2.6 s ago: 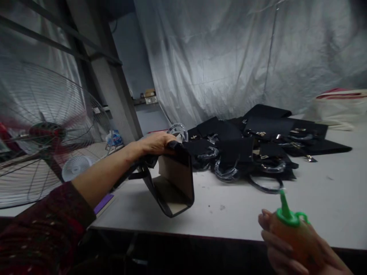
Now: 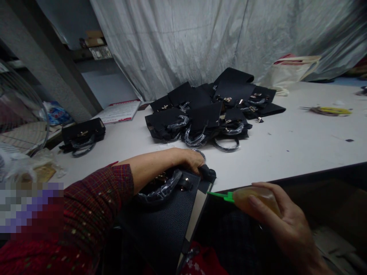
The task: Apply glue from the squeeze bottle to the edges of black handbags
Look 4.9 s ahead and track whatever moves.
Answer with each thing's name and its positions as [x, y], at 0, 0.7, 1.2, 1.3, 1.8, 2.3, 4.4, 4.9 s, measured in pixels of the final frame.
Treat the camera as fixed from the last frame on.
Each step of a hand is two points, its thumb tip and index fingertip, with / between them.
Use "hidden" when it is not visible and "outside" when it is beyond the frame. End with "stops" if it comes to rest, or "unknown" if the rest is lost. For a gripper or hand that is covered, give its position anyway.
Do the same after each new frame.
glue bottle with green nozzle: [253, 202] [254, 206] [252, 212] [254, 208] [252, 230] [254, 253] hidden [260, 273]
right hand: [252, 193]/[252, 187] [249, 200]/[250, 192] [249, 204]/[250, 194] [251, 202]/[254, 193] [249, 224]/[249, 210] [248, 246]/[247, 225] unknown

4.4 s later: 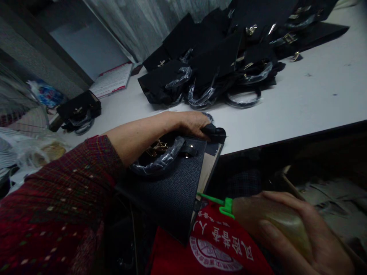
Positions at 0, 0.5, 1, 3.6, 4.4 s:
black handbag: [171, 182] [170, 182] [169, 183] [174, 129] [174, 131]
glue bottle with green nozzle: hidden [274, 229] [268, 222] hidden [253, 129]
left hand: [207, 141]/[204, 139] [206, 140]/[202, 139] [207, 140]/[203, 138] [193, 99]/[194, 94] [195, 101]/[194, 95]

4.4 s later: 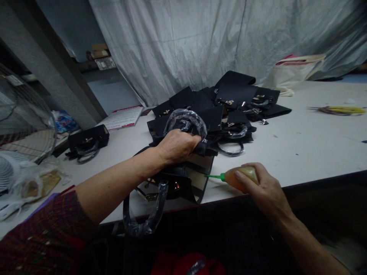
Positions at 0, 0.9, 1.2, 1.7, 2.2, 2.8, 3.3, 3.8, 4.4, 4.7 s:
black handbag: [175, 172] [174, 174] [174, 174] [174, 175] [174, 174] [173, 173] [173, 176] [172, 183] [172, 194] [173, 195]
glue bottle with green nozzle: [239, 178] [239, 189] [240, 189] [243, 192] [243, 195] [245, 200] [245, 202] stops
left hand: [193, 151]/[193, 146] [194, 152]/[193, 146] [194, 153]/[193, 146] [194, 152]/[194, 146] [194, 153]/[193, 146] [193, 152]/[194, 147] [192, 154]/[192, 150] [185, 161]/[186, 158] [183, 168]/[186, 168] [181, 171]/[185, 174]
right hand: [236, 170]/[239, 170] [235, 178]/[238, 178] [236, 179]/[239, 179] [239, 183]/[241, 182] [239, 191]/[242, 184] [241, 193]/[243, 189] [240, 193]/[241, 190] [241, 196]/[242, 193] [243, 198]/[244, 194] [244, 198]/[245, 194]

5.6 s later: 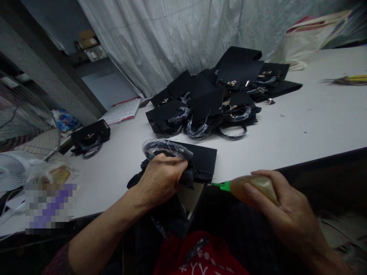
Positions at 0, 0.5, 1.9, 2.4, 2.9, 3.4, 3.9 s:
black handbag: [178, 187] [177, 188] [177, 195] [177, 194] [178, 195] [176, 194] [176, 193]
glue bottle with green nozzle: [251, 190] [260, 195] hidden hidden [256, 233] [254, 203] [256, 206]

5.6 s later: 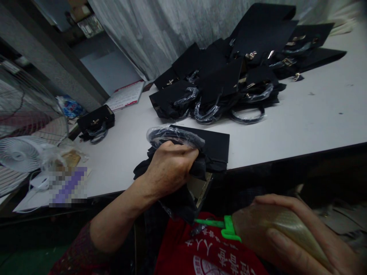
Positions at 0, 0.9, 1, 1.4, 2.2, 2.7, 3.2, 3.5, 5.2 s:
black handbag: [183, 176] [152, 150] [150, 152] [184, 148] [181, 151] [191, 157] [177, 137] [160, 150] [149, 171]
glue bottle with green nozzle: hidden hidden [310, 149] [259, 96] [244, 103] [254, 120] [231, 42] [211, 83] [146, 84]
left hand: [188, 161]/[195, 159] [147, 117]/[159, 121] [152, 126]/[158, 131] [162, 168]/[151, 170] [158, 186]/[150, 186] [164, 189]/[149, 192] [140, 147]/[157, 147] [120, 177]/[143, 166] [171, 193]/[186, 165]

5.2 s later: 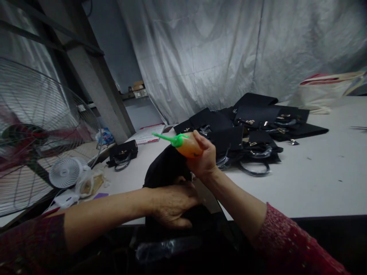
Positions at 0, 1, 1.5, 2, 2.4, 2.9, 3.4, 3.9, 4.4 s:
black handbag: [181, 202] [185, 176] [185, 175] [181, 171] [178, 171] [165, 171] [168, 174] [169, 179] [171, 182]
glue bottle with green nozzle: [188, 145] [205, 131] [208, 155] [205, 143] [208, 148] [237, 168] [207, 166] [192, 167] [197, 165]
left hand: [193, 230]/[206, 205] [179, 180]/[189, 182] [185, 156]/[180, 163] [194, 159]/[189, 137] [175, 147]/[177, 147] [165, 147]/[167, 145] [169, 152]/[169, 152] [173, 159]/[177, 148] [180, 162]/[182, 155]
right hand: [194, 131]/[189, 135] [211, 117]/[206, 121] [214, 141]/[209, 144] [213, 133]/[208, 133] [215, 136]/[209, 136] [241, 156]/[236, 153] [213, 156]/[207, 156] [196, 155]/[190, 155] [202, 155]/[197, 154]

